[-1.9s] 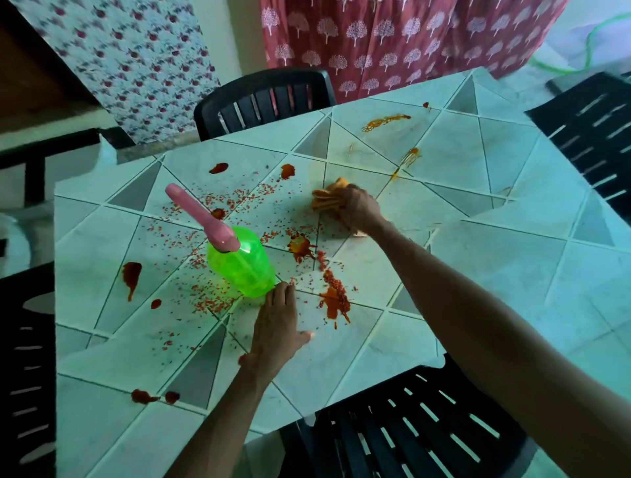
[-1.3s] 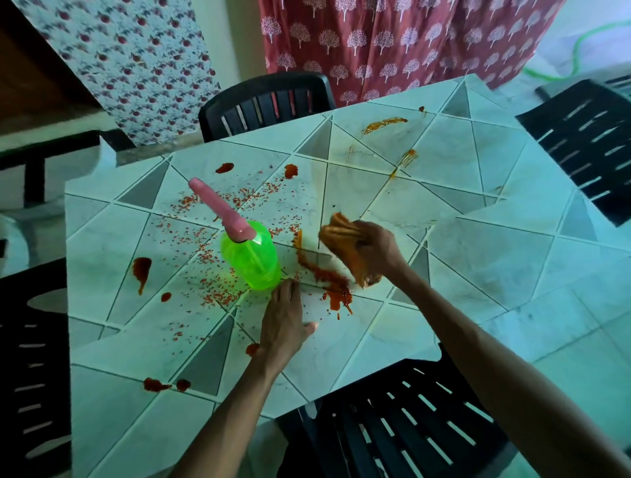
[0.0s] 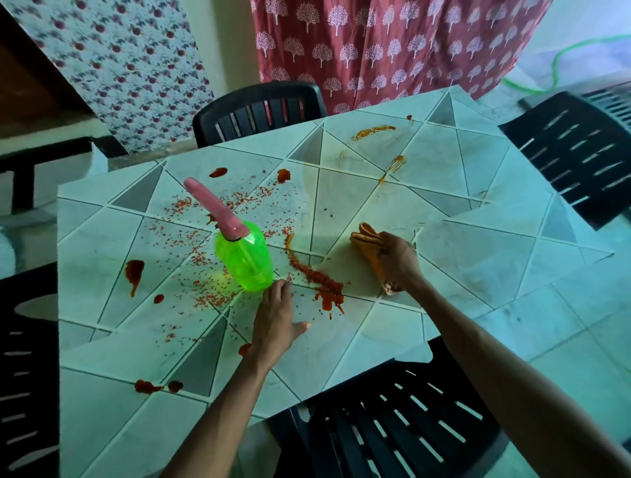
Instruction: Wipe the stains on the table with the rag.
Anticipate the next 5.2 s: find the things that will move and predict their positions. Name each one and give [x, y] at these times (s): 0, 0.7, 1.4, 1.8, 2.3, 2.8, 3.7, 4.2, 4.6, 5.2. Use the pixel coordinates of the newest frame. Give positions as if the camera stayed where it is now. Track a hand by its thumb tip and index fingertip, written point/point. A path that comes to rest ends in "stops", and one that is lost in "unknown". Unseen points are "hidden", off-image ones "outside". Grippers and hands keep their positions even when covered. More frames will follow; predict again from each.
orange rag: [373, 253] [340, 273] [330, 264] [366, 279] [470, 308] [510, 318] [328, 281] [265, 288] [328, 209] [235, 273]
green spray bottle with pink nozzle: [239, 246] [239, 246] [244, 238] [283, 211] [433, 210] [462, 218] [466, 230] stops
left hand: [311, 321]/[287, 280] [267, 309]/[276, 301] [269, 259]/[225, 224] [304, 230]/[273, 185] [464, 232]/[442, 188] [495, 240]/[473, 195] [271, 300]/[260, 265] [241, 290]/[236, 258] [237, 271]/[229, 240] [219, 278]/[218, 248]
right hand: [359, 240]/[369, 248] [355, 270]/[348, 269] [342, 260]/[332, 250] [376, 275]/[373, 265] [483, 302]/[475, 307] [525, 312]/[513, 309] [330, 279]/[327, 269] [262, 287]/[270, 287] [324, 203]/[331, 207] [247, 281]/[243, 269]

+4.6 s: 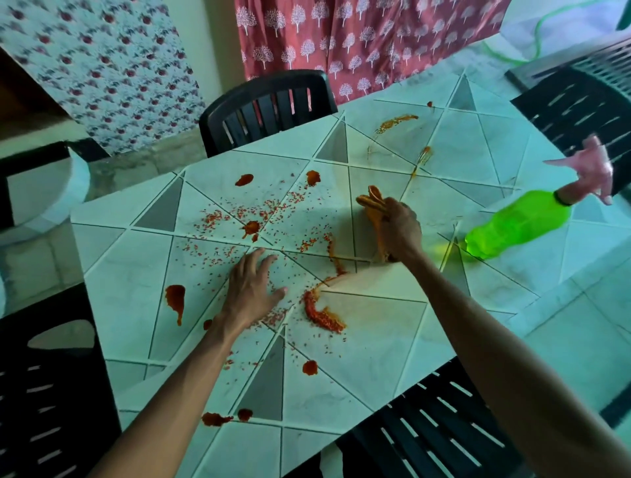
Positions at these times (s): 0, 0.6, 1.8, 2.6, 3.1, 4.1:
orange rag: [376, 215] [288, 290] [279, 248] [271, 184] [267, 252] [237, 258]
left hand: [286, 287]/[271, 254] [268, 297]/[262, 265] [238, 256]/[222, 230] [239, 243]/[225, 221] [227, 241]/[211, 218] [206, 253]/[181, 232]
right hand: [372, 209]/[377, 211] [303, 298]/[295, 285] [295, 247]/[286, 238] [279, 191]/[272, 181] [283, 250]/[271, 239] [248, 262]/[237, 255]

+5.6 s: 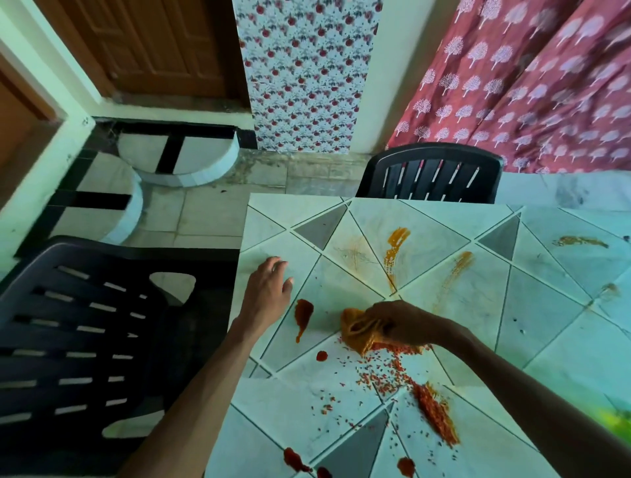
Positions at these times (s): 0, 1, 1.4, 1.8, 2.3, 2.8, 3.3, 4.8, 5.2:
orange rag: [361, 330] [305, 260] [349, 333] [300, 226] [313, 301] [365, 363] [313, 236] [338, 399] [368, 431]
left hand: [289, 280]/[284, 265] [270, 297]/[266, 278] [274, 321]/[266, 297] [271, 329]/[262, 298] [274, 327]/[263, 300] [293, 355]/[269, 314] [292, 369]/[265, 301] [283, 393]/[261, 341] [264, 430]/[251, 386]
right hand: [380, 329]/[363, 319] [325, 253]/[302, 242] [367, 321]/[348, 320] [304, 221]/[301, 215] [324, 288]/[305, 285] [385, 352]/[360, 345] [326, 230]/[311, 221] [355, 395]/[329, 394] [393, 416]/[363, 414]

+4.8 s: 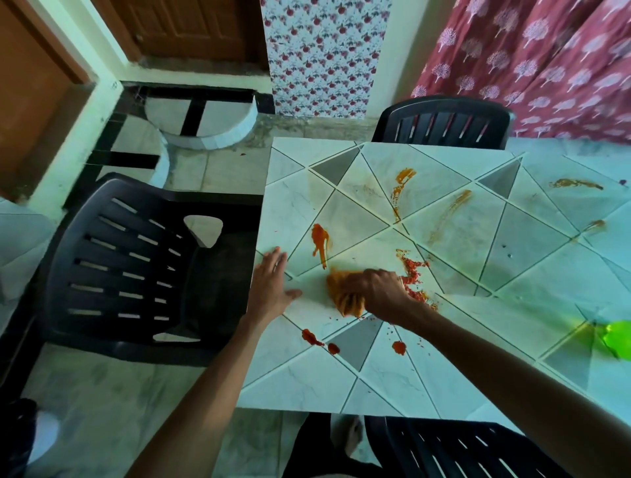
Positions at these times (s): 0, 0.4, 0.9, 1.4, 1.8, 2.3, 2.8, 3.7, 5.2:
orange rag: [345, 292] [368, 312] [334, 314] [376, 314] [323, 295] [361, 322] [317, 311] [318, 302] [358, 307]
left hand: [301, 291]/[284, 251] [287, 315]/[276, 284] [283, 331]/[277, 297] [299, 305]/[295, 282] [279, 306]/[281, 279] [278, 312]/[280, 281] [286, 310]/[280, 282] [288, 314]/[280, 282] [284, 299]/[278, 277]
right hand: [359, 290]/[339, 288] [389, 302]/[365, 300] [340, 322]/[324, 319] [388, 327]/[377, 315] [332, 301]/[321, 290] [365, 337]/[358, 337] [330, 314]/[317, 315] [324, 311]/[318, 309] [377, 312]/[360, 306]

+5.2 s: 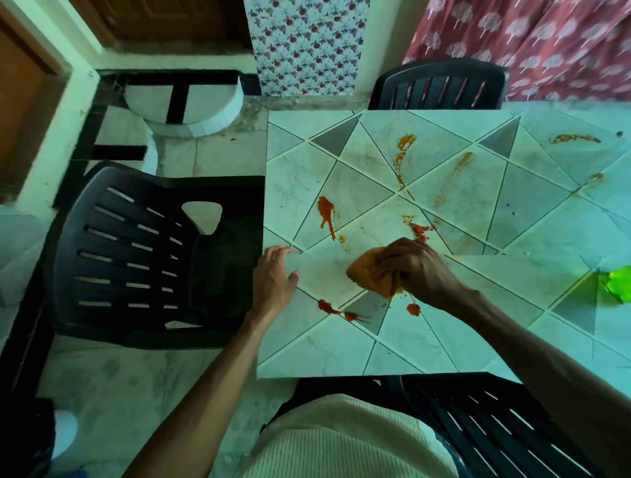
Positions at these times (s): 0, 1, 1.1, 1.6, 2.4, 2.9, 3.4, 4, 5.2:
orange rag: [374, 272] [323, 216] [344, 230] [380, 224] [411, 273] [427, 181] [416, 258] [471, 234] [445, 250]
left hand: [297, 272]/[289, 251] [300, 266]/[288, 237] [308, 260]/[294, 230] [315, 267]/[300, 227] [359, 288]/[356, 250] [358, 285]/[378, 258] [363, 284]/[384, 256] [357, 280]/[378, 259] [333, 290]/[337, 260]
right hand: [393, 275]/[375, 271] [341, 215]/[323, 218] [361, 234]/[345, 237] [401, 215]/[380, 214] [433, 277]/[415, 268] [429, 183]/[431, 169] [408, 278]/[401, 254] [481, 238]/[480, 223] [455, 248]/[455, 232]

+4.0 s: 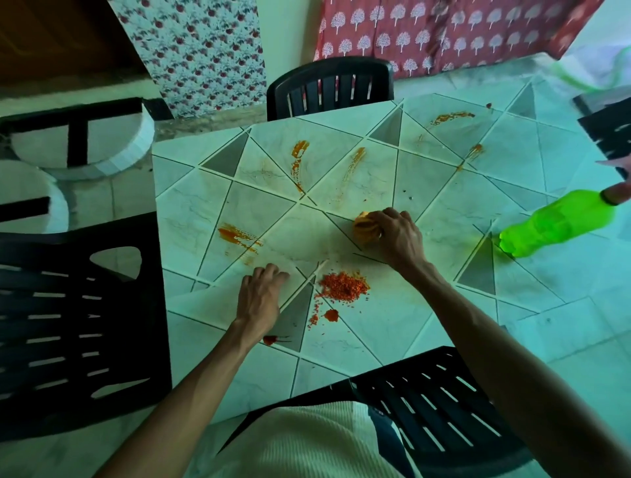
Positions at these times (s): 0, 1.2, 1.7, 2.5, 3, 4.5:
orange rag: [367, 229] [344, 251] [299, 260] [431, 205] [407, 195] [306, 296]
left hand: [267, 301]/[286, 274] [247, 317]/[244, 285] [249, 318]/[245, 287] [304, 263]/[306, 241] [303, 263]/[303, 244] [233, 331]/[231, 306]
right hand: [375, 231]/[373, 217] [352, 247]/[349, 231] [309, 268]/[297, 246] [447, 207]/[441, 192] [410, 189]/[408, 176] [328, 304]/[312, 286]

